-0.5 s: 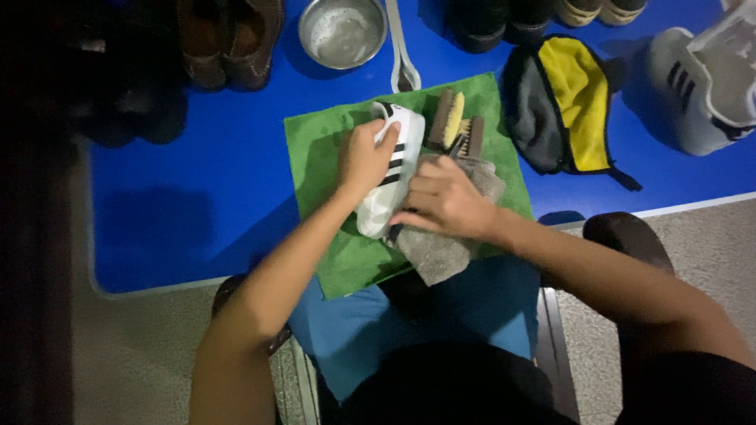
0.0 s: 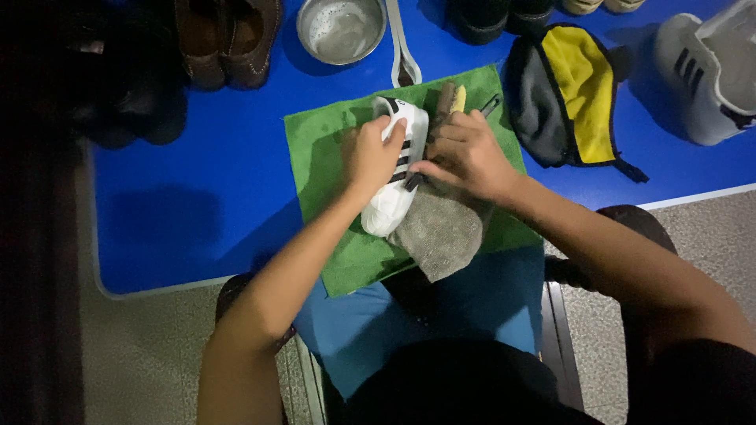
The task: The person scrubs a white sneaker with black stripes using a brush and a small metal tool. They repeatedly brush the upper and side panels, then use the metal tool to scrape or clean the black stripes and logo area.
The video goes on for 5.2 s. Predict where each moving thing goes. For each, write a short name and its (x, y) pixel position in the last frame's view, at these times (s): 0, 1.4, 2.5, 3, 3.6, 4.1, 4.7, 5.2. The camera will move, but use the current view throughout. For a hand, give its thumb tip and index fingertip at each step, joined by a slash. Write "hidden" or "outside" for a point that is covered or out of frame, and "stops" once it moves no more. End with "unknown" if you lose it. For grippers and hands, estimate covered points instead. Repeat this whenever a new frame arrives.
white sneaker with black stripes: (396, 166) (389, 178) (389, 185) (391, 185) (392, 183) stops
thin dark long-handled brush: (454, 142) (453, 148) (447, 152) (470, 131) (470, 137) (482, 128) (476, 122) (474, 128)
left hand: (402, 121)/(396, 144) (408, 142)/(387, 161) (409, 135)/(394, 165) (408, 134)/(393, 164) (409, 135)/(391, 160) (409, 136)/(391, 163) (407, 133)/(385, 155) (406, 132)/(387, 149)
right hand: (406, 176)/(429, 168) (414, 164)/(434, 161) (412, 161)/(428, 168) (427, 137)/(445, 149) (428, 139)/(442, 150) (444, 126)/(457, 137) (440, 125)/(454, 137) (431, 133)/(448, 141)

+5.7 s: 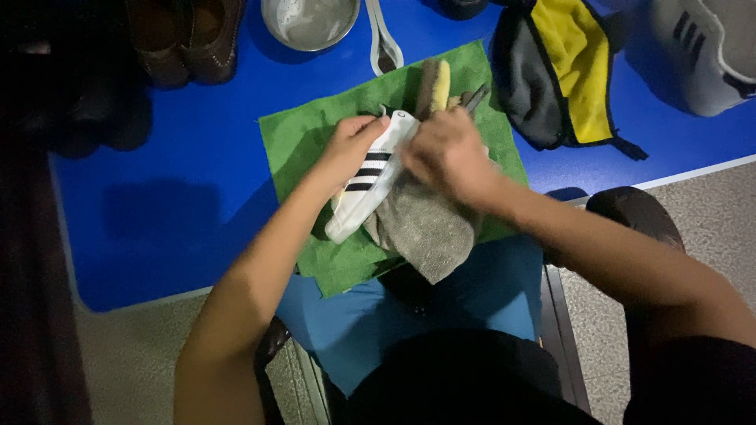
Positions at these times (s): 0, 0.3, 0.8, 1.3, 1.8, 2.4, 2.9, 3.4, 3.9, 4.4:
white sneaker with black stripes: (372, 174) (377, 166) (380, 163) (379, 167) (381, 165) (385, 172) (373, 159) (371, 157) (377, 161) (377, 161)
thin dark long-handled brush: (442, 133) (435, 146) (437, 139) (423, 158) (434, 147) (452, 144) (437, 153) (445, 138) (422, 177) (439, 150)
left hand: (390, 117)/(389, 136) (379, 110)/(381, 130) (378, 107)/(380, 129) (378, 109)/(379, 130) (378, 109)/(379, 132) (379, 125)/(380, 139) (369, 118)/(360, 138) (365, 115)/(363, 134) (372, 122)/(368, 143) (372, 124)/(367, 146)
right hand: (407, 139)/(424, 151) (397, 145)/(415, 158) (394, 148)/(413, 164) (383, 168)/(404, 179) (390, 159)/(410, 173) (426, 131)/(442, 152) (392, 176)/(420, 178) (394, 160)/(426, 165) (382, 196)/(415, 200) (387, 181)/(422, 188)

